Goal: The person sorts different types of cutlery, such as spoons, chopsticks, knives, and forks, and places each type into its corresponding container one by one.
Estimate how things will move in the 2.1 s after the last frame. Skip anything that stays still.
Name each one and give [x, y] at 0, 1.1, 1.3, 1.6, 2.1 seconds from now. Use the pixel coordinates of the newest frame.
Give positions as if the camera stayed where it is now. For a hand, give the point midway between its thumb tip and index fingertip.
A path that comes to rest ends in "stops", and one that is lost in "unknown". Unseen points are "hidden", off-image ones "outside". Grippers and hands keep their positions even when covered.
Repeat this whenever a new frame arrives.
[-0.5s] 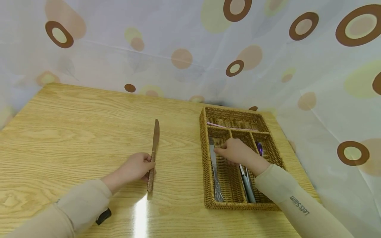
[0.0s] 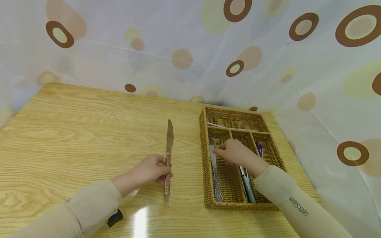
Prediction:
copper table knife: [169, 156] [202, 154] [211, 157] [214, 157] hidden
left hand: [176, 167] [210, 171] [215, 170] [218, 169] unknown
right hand: [221, 155] [213, 149] [212, 153] [215, 152] unknown

